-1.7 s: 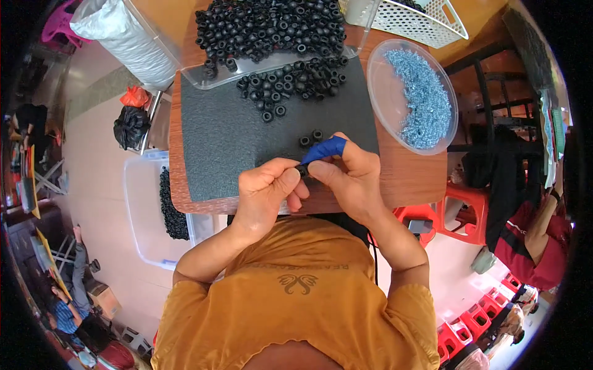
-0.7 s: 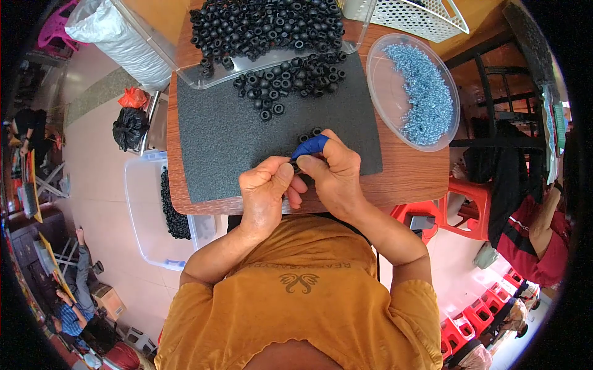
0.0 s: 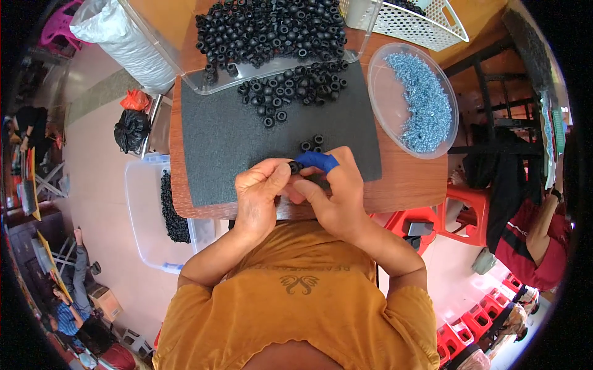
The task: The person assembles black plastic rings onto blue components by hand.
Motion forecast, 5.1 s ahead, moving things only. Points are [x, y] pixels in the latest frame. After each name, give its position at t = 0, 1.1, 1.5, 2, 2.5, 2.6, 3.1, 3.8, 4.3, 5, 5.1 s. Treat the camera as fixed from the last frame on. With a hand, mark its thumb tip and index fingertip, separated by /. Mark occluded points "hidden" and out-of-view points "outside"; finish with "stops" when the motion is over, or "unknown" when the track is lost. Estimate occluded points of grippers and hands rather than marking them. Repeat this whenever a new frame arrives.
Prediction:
black plastic ring: [306, 146] [306, 146] hidden hidden hidden hidden [277, 151] [278, 156] stops
left hand: [284, 162]/[296, 163] [287, 156]/[287, 137] [307, 160]/[309, 146] [294, 153]/[295, 141] [277, 152]/[274, 140] [278, 151]/[274, 140] [273, 148]/[277, 141] [274, 155]/[278, 147] stops
right hand: [303, 181]/[310, 168] [426, 5]/outside [389, 102]/[391, 92] [305, 111]/[304, 104] [306, 110]/[311, 106] [303, 110]/[307, 106] [310, 122]/[312, 121] [414, 125]/[422, 124] [407, 141]/[414, 124] [387, 81]/[396, 83] [379, 78]/[388, 78]

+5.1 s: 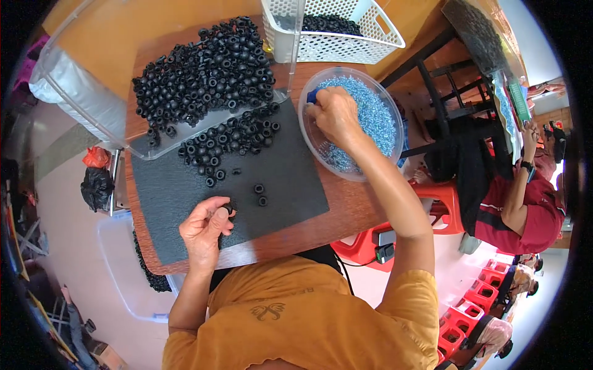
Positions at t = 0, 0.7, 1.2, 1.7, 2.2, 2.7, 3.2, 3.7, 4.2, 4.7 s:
black plastic ring: [228, 209] [228, 210] [229, 208] [228, 210] [258, 201] [248, 219] [246, 213] [245, 209] hidden hidden
left hand: [224, 208]/[225, 200] [225, 209]/[225, 199] [225, 209]/[226, 199] [224, 208]/[226, 199] [255, 205]/[255, 195] [243, 213]/[246, 209] [236, 209]/[245, 201] [235, 209]/[245, 200] [230, 213]/[240, 204] unknown
right hand: [312, 109]/[321, 107] [313, 116]/[321, 112] [312, 116]/[320, 113] [316, 125]/[329, 122] [275, 193]/[274, 188] [269, 207]/[266, 191] [259, 205]/[257, 190] [256, 211]/[249, 202] [263, 224]/[247, 211] [254, 176]/[249, 173]

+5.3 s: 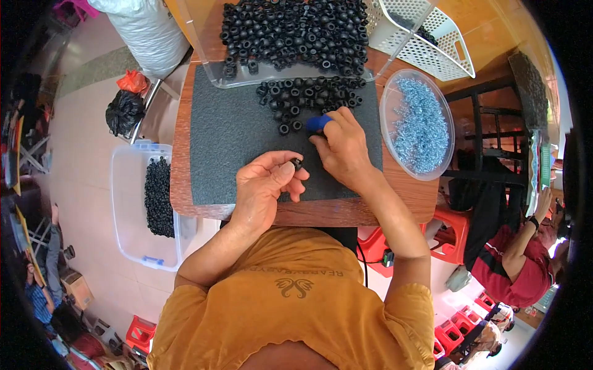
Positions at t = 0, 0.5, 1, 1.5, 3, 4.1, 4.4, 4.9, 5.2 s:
black plastic ring: [296, 164] [304, 161] [304, 161] [311, 173] [312, 174] [309, 173] [312, 173] [315, 176] [318, 177]
left hand: [287, 162]/[296, 157] [302, 161]/[303, 151] [298, 161]/[304, 152] [308, 177]/[312, 163] [309, 178]/[313, 165] [308, 176]/[313, 164] [309, 176]/[314, 164] [311, 178]/[315, 166] [313, 177]/[319, 167]
right hand: [318, 141]/[323, 133] [316, 175]/[322, 164] [322, 176]/[328, 161] [329, 173]/[333, 152] [328, 169]/[332, 152] [322, 171]/[325, 158] [322, 170]/[325, 160] [326, 176]/[328, 167] [330, 175]/[332, 167]

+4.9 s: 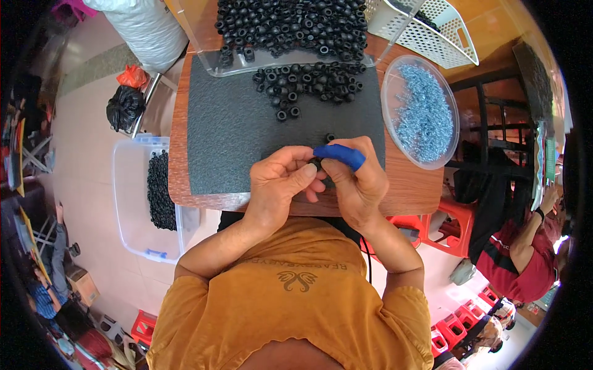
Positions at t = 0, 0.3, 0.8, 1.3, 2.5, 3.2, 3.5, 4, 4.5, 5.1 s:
black plastic ring: hidden hidden hidden hidden hidden hidden hidden hidden [333, 149] [313, 152]
left hand: [311, 165]/[316, 153] [313, 164]/[319, 155] [316, 165]/[321, 161] [313, 157]/[316, 156] [301, 166]/[312, 174] [301, 159]/[309, 167] [302, 166]/[311, 173] [297, 156]/[307, 170] [314, 153]/[317, 141] [318, 161]/[322, 149]
right hand: [327, 164]/[328, 154] [330, 162]/[333, 154] [331, 168]/[332, 158] [310, 178]/[324, 159] [311, 178]/[326, 181] [310, 175]/[327, 180] [316, 187]/[326, 182] [310, 177]/[329, 179] [443, 19]/[454, 21] [411, 113]/[421, 118]

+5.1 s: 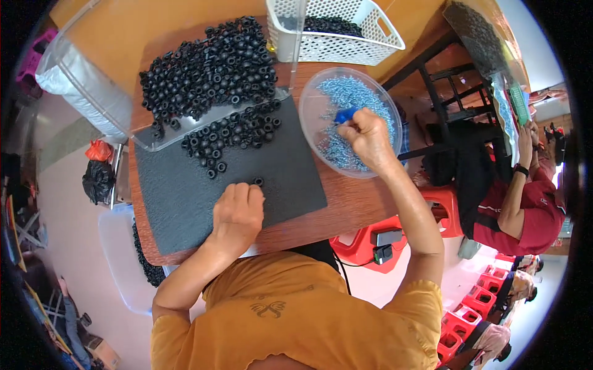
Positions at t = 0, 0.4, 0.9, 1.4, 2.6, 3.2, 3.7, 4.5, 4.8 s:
black plastic ring: [248, 198] [238, 202] [235, 202] [240, 201] [244, 204] [240, 212] [238, 210] [216, 197] [216, 197]
left hand: [260, 202]/[258, 192] [239, 206]/[240, 196] [235, 205]/[234, 196] [236, 202]/[238, 190] [247, 212]/[226, 183] [245, 217]/[217, 177] [242, 214]/[237, 197] [219, 203]/[217, 189] [219, 201]/[216, 188]
right hand: [342, 128]/[353, 129] [332, 125]/[338, 124] [327, 121]/[336, 118] [320, 129]/[325, 126] [254, 195]/[255, 176] [255, 210]/[252, 201] [250, 209]/[250, 198] [248, 143]/[236, 136] [255, 139]/[243, 133]

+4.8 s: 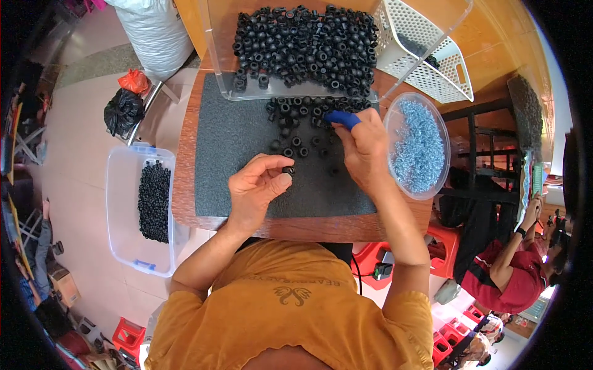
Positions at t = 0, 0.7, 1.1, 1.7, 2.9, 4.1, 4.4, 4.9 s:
black plastic ring: [288, 171] [290, 173] [289, 172] [293, 171] [306, 183] [323, 192] stops
small black plastic insert: hidden hidden hidden [312, 175] [313, 183] [330, 189] hidden hidden
left hand: [290, 177]/[289, 162] [290, 179]/[290, 164] [290, 178]/[290, 163] [295, 178]/[293, 162] [309, 193]/[300, 174] [323, 197]/[322, 182] stops
right hand: [341, 129]/[337, 119] [324, 136]/[321, 128] [321, 142]/[320, 141] [320, 180]/[328, 170] [320, 187]/[325, 178] [339, 192]/[343, 183] [336, 194]/[340, 187] [333, 197]/[338, 189]

